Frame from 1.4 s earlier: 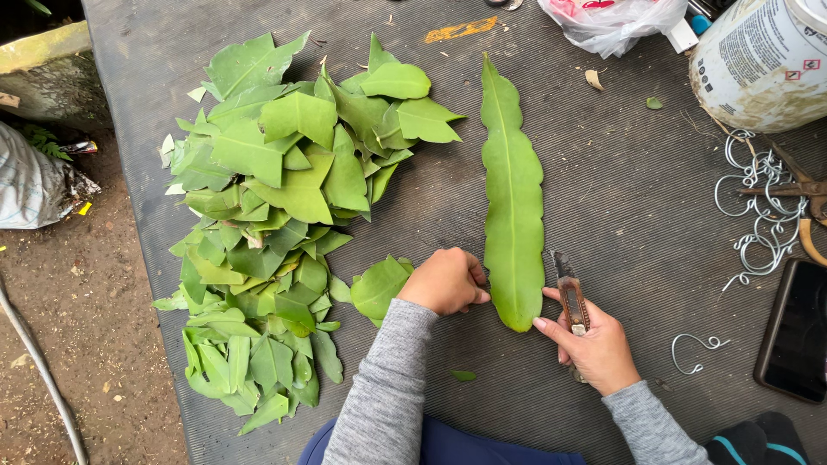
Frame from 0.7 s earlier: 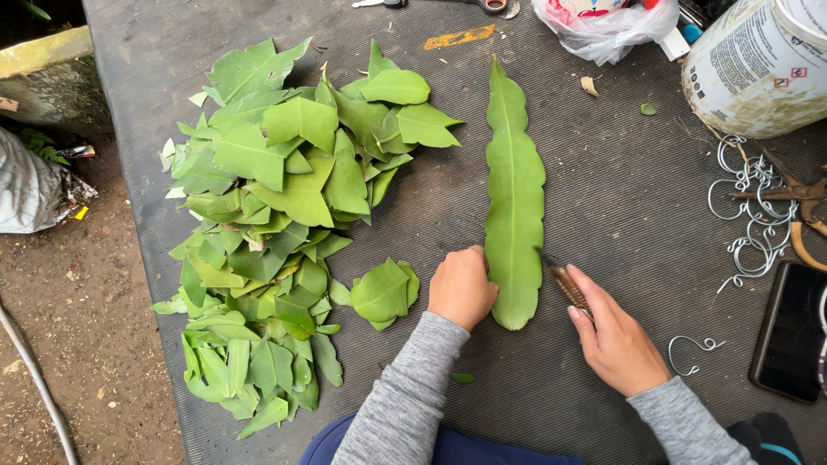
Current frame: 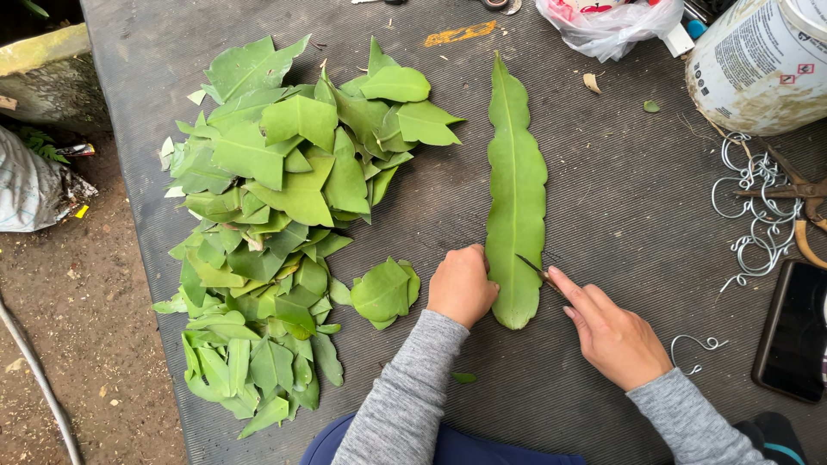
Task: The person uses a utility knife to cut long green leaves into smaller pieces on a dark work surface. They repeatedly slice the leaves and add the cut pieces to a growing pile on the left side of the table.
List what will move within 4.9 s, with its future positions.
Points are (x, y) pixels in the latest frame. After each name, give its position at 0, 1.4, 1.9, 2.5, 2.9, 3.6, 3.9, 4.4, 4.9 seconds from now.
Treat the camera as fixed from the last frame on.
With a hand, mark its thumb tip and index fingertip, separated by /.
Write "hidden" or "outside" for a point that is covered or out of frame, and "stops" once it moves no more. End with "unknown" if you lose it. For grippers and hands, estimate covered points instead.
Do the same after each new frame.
utility knife: (553, 284) (557, 286) (583, 332) (533, 372) (560, 357) (566, 332) (571, 322) (574, 273) (563, 267)
long scalloped green leaf: (516, 194) (516, 194) (516, 194) (508, 224) (503, 219) (507, 193) stops
left hand: (489, 286)/(483, 268) (481, 285)/(506, 231) (492, 276)/(502, 235) (528, 245)/(522, 220) (499, 257)/(479, 203) (508, 255)/(481, 200) (518, 279)/(483, 199) (518, 278)/(480, 199) (520, 270)/(482, 199)
right hand: (569, 313)/(552, 268) (584, 319)/(556, 272) (560, 335)/(560, 324) (542, 370)/(537, 341) (535, 353)/(549, 336) (547, 338)/(545, 309) (550, 328)/(546, 299) (574, 286)/(571, 245) (586, 295)/(559, 255)

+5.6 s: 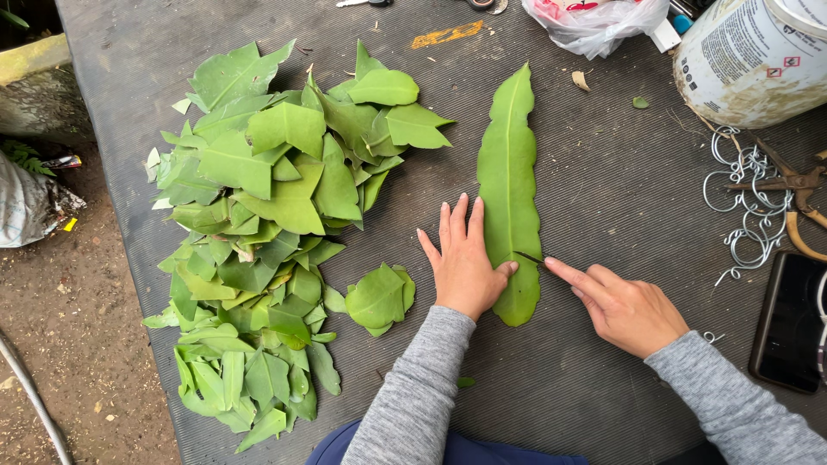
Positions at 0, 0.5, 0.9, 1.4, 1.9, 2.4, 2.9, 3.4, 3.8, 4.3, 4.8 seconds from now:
utility knife: (548, 265) (545, 262) (591, 284) (563, 287) (591, 306) (584, 301) (595, 317) (585, 268) (571, 246) (567, 287) (573, 289)
long scalloped green leaf: (508, 195) (508, 195) (508, 195) (508, 195) (508, 195) (508, 195) (508, 195) (508, 195) (503, 174) (512, 207) (514, 206)
rounded green leaf piece: hidden hidden hidden hidden (540, 318) (364, 145) (312, 177) stops
left hand: (515, 269)/(475, 201) (516, 269)/(474, 200) (507, 260)/(469, 198) (496, 254)/(468, 198) (499, 237)/(477, 205) (354, 173)/(317, 150) (416, 204)/(406, 176) (472, 261)/(483, 250) (470, 261)/(484, 250) (473, 258)/(478, 261) (471, 261)/(475, 262)
right hand: (576, 292)/(547, 255) (597, 286)/(546, 252) (614, 310)/(588, 268) (533, 286)/(536, 288) (568, 303)/(573, 304) (572, 292)/(559, 291) (576, 319)/(569, 305) (567, 275)/(561, 259) (543, 252)/(549, 236) (540, 292)/(543, 276) (553, 294)/(547, 280)

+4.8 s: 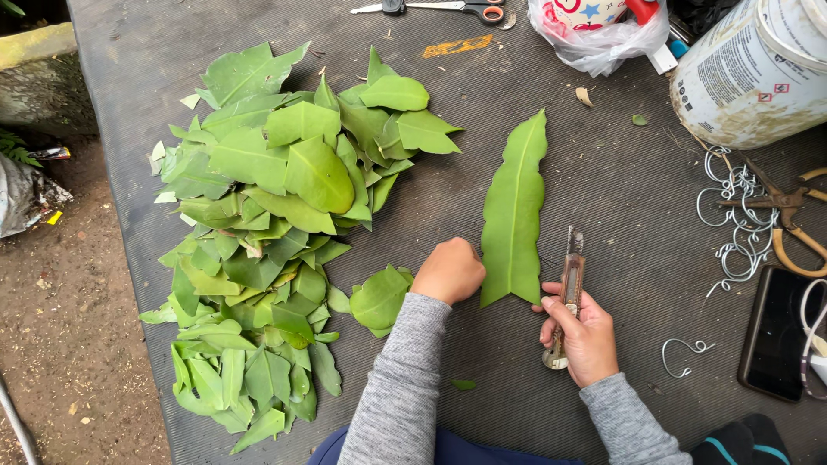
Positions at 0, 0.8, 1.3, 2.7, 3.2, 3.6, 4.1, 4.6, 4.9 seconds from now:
utility knife: (569, 296) (563, 297) (563, 297) hidden (557, 300) (555, 272) (550, 290) (582, 304) (582, 321)
left hand: (471, 266)/(475, 267) (472, 272)/(464, 270) (473, 275)/(466, 272) (471, 263)/(471, 262) (472, 255)/(479, 255) (470, 252)/(478, 252) (475, 249)/(484, 245) (492, 247)/(478, 227) (491, 249)/(483, 219)

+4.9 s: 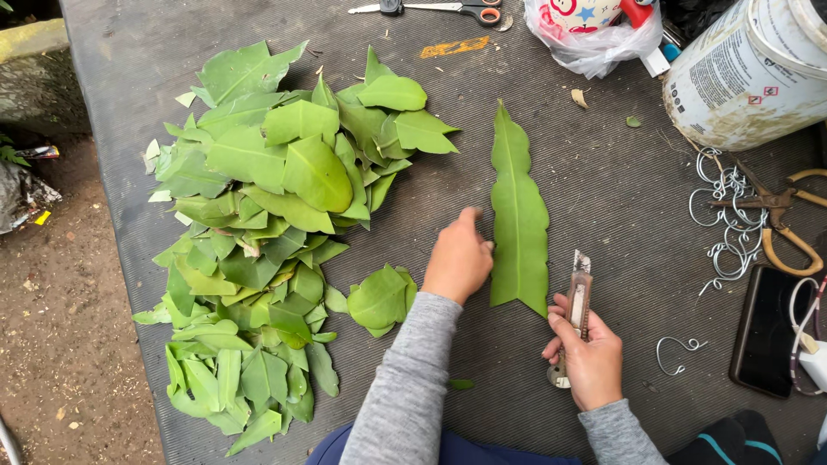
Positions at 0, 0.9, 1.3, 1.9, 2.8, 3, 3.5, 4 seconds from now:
utility knife: (576, 316) (569, 315) (570, 314) (570, 315) (570, 315) (568, 313) (565, 286) (567, 289)
left hand: (488, 247)/(479, 217) (476, 277)/(488, 274) stops
right hand: (554, 317)/(556, 299) (549, 317)/(545, 300) (549, 317)/(544, 301) (549, 316)/(545, 302) (549, 316)/(545, 300) (550, 315)/(545, 300) (547, 290)/(544, 267) (549, 291)/(546, 267)

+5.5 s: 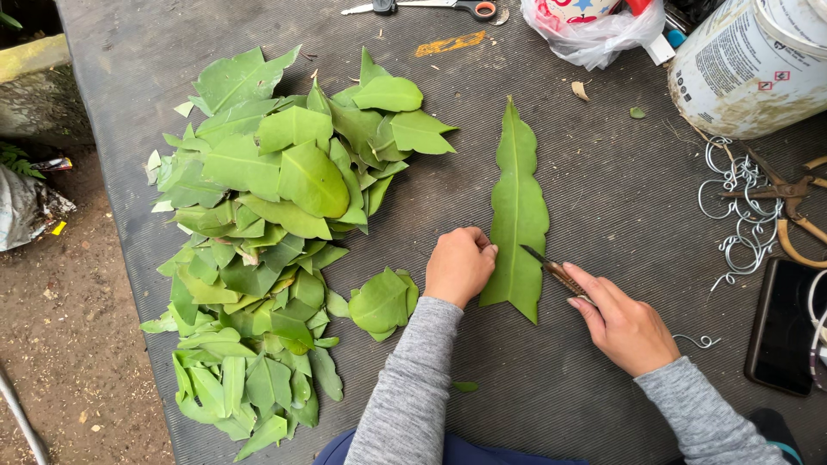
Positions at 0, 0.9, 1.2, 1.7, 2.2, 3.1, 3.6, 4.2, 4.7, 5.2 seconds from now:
utility knife: (566, 280) (559, 271) (556, 270) (549, 264) (561, 268) (597, 295) (555, 322) (603, 292) (589, 276) (595, 309)
long scalloped green leaf: (518, 214) (518, 214) (518, 214) (518, 214) (518, 214) (549, 224) (514, 238) (526, 234) (520, 229) (520, 229)
left hand: (493, 248)/(486, 249) (493, 248)/(486, 249) (493, 249)/(486, 249) (503, 261)/(482, 253) (500, 259)/(480, 252) (529, 260)/(524, 263) (508, 259)/(505, 222) (509, 264)/(498, 197) (523, 274)/(513, 204) (523, 275)/(513, 206)
right hand: (571, 301)/(567, 261) (567, 296)/(557, 256) (567, 296)/(556, 256) (568, 292)/(551, 257) (587, 300)/(565, 265) (567, 305)/(574, 298) (528, 342)/(542, 320) (597, 312)/(604, 269) (598, 302)/(595, 264) (606, 326)/(605, 300)

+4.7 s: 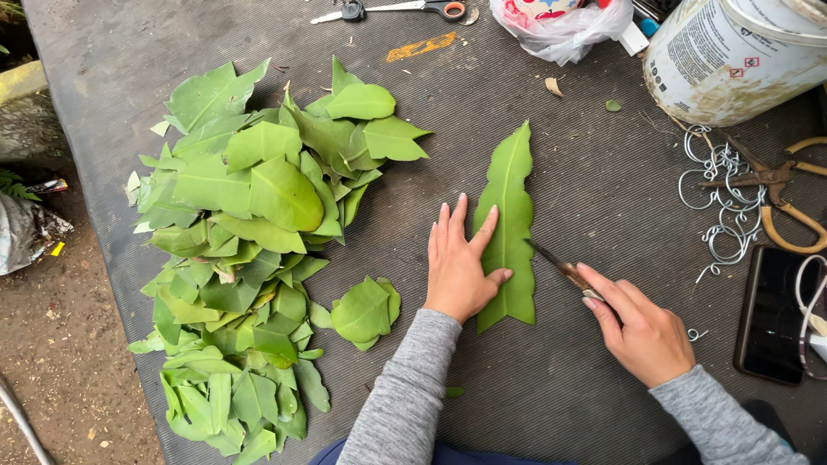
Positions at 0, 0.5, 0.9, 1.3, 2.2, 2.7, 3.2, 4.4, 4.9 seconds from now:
utility knife: (576, 276) (585, 310) (576, 276) (571, 261) (555, 259) stops
right hand: (587, 303)/(582, 265) (596, 327)/(594, 300) (595, 291)/(589, 268) (593, 278)/(569, 245) (586, 282)/(546, 249) (590, 277)/(542, 246) (590, 281)/(549, 249) (588, 275)/(543, 247) (584, 283)/(551, 246)

